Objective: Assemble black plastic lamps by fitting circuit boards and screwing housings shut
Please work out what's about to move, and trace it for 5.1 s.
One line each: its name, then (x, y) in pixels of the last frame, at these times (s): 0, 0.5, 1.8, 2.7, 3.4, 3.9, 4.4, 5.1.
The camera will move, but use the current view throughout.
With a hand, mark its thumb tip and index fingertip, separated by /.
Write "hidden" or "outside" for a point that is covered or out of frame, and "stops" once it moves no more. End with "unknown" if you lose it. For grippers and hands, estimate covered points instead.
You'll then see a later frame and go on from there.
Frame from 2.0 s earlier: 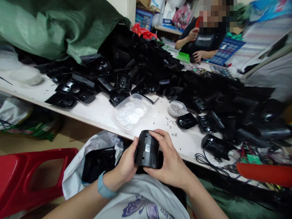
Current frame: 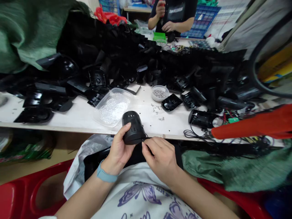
black plastic lamp housing: (133, 128) (132, 128) (133, 143) (135, 135) (131, 133) (142, 131) (143, 131) (136, 138)
left hand: (131, 123)/(134, 123) (128, 127)/(135, 123) (123, 143)/(130, 123) (125, 124)/(131, 123) (125, 119)/(129, 120) (135, 119)/(139, 121) (129, 117)/(141, 118) (130, 143)/(135, 117)
right hand: (146, 144)/(145, 151) (147, 135)/(147, 142) (134, 161)/(141, 145) (134, 144)/(144, 137) (145, 140)/(148, 138) (140, 142)/(148, 125) (145, 137)/(148, 128) (138, 151)/(146, 134)

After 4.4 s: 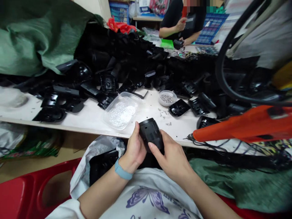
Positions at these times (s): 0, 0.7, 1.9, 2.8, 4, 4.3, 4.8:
black plastic lamp housing: (151, 136) (145, 142) (146, 147) (155, 136) (148, 143) (162, 116) (144, 125)
orange electric screwdriver: (246, 127) (246, 127) (246, 127) (246, 127) (248, 126) (243, 103) (211, 102)
left hand: (137, 121)/(149, 122) (139, 147)/(144, 121) (138, 135)/(143, 130) (165, 145)/(159, 139) (153, 146)/(154, 139) (164, 114)/(165, 115) (143, 122)/(152, 122)
right hand: (153, 142)/(155, 133) (145, 156)/(154, 138) (146, 160)/(152, 145) (168, 149)/(162, 140) (212, 154)/(237, 133) (203, 103)/(206, 97) (201, 99)/(192, 103)

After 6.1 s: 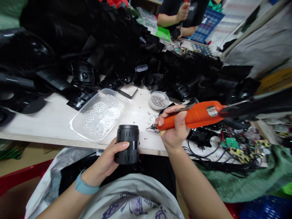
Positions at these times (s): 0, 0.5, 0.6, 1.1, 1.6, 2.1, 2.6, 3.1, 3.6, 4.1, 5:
black plastic lamp housing: (128, 144) (129, 147) (129, 148) (128, 147) (126, 160) (127, 159) (128, 159) (134, 168) (134, 169) (124, 159) (131, 154)
orange electric screwdriver: (191, 117) (229, 126) (228, 125) (216, 126) (231, 130) (243, 140) (237, 140) (240, 177) (248, 166) (195, 132) (250, 201)
left hand: (129, 142)/(134, 141) (132, 146)/(135, 140) (131, 146)/(134, 140) (129, 146)/(134, 140) (116, 149)/(143, 152) (121, 153)/(141, 152) (124, 153)/(141, 154) (139, 168)/(140, 158) (140, 165)/(140, 160) (126, 151)/(129, 148) (133, 148)/(132, 141)
right hand: (183, 111)/(171, 113) (252, 125)/(193, 127) (244, 127)/(190, 126) (221, 127)/(179, 125) (289, 138)/(196, 132) unknown

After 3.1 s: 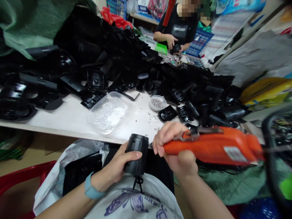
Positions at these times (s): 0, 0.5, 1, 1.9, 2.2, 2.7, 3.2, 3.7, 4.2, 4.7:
black plastic lamp housing: (137, 155) (137, 157) (129, 148) (134, 145) (135, 146) (145, 160) (131, 160) (120, 159) (123, 160) (127, 161)
orange electric screwdriver: (212, 146) (220, 143) (186, 125) (211, 163) (210, 160) (211, 180) (214, 146) (166, 126) (167, 126) (199, 140)
left hand: (141, 153)/(142, 148) (142, 153)/(141, 151) (131, 140)/(133, 141) (136, 138)/(135, 135) (138, 139)/(138, 136) (148, 150)/(150, 152) (134, 151)/(137, 152) (120, 150)/(128, 154) (122, 150)/(130, 154) unknown
right hand: (191, 157)/(166, 144) (219, 146)/(184, 136) (181, 122)/(170, 121) (210, 153)/(188, 154) (236, 169)/(182, 149) (202, 177)/(184, 184) (225, 151)/(183, 138) (160, 127)/(152, 125) (159, 126)/(151, 125) (211, 140)/(171, 133)

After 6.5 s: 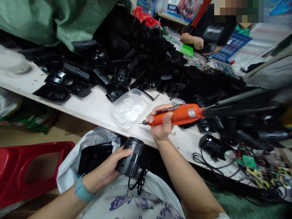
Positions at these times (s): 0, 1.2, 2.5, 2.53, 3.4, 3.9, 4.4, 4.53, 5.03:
black plastic lamp housing: (130, 157) (140, 150) (153, 154) (153, 153) (145, 141) (145, 137) (150, 138) (150, 139) (149, 142)
orange electric screwdriver: (176, 116) (276, 187) (271, 200) (272, 200) (289, 199) stops
black U-shaped bracket: (153, 99) (153, 99) (153, 99) (153, 99) (153, 99) (152, 97) (152, 163) (152, 164) (149, 167)
left hand: (134, 149)/(135, 154) (138, 141)/(148, 146) (157, 146)/(157, 145) (156, 146)/(156, 145) (146, 131)/(151, 135) (143, 126)/(149, 129) (148, 126)/(151, 126) (149, 127)/(153, 130) (143, 129)/(155, 134)
right hand: (172, 113)/(160, 112) outside/(218, 163) outside/(209, 179) outside/(209, 179) unknown

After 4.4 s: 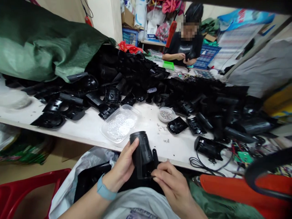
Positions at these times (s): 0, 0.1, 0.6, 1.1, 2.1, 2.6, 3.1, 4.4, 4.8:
black plastic lamp housing: (142, 150) (142, 151) (141, 153) (134, 154) (140, 153) (144, 148) (146, 150) (148, 157) (149, 156)
orange electric screwdriver: (246, 192) (246, 192) (246, 192) (246, 192) (201, 130) (192, 118) (201, 122) (241, 147) (242, 163)
black U-shaped bracket: (145, 175) (146, 177) (141, 180) (130, 183) (140, 171) (148, 167) (150, 169) (153, 175) (157, 172)
left hand: (138, 138)/(142, 138) (139, 139)/(144, 141) (133, 141)/(146, 144) (123, 146)/(140, 142) (138, 144)/(145, 143) (147, 140)/(147, 144) (149, 142)/(150, 144) (154, 149)/(152, 148) (156, 145)/(151, 146)
right hand: (159, 176)/(153, 176) (157, 176)/(152, 177) (153, 177)/(147, 178) (146, 184)/(144, 184) unknown

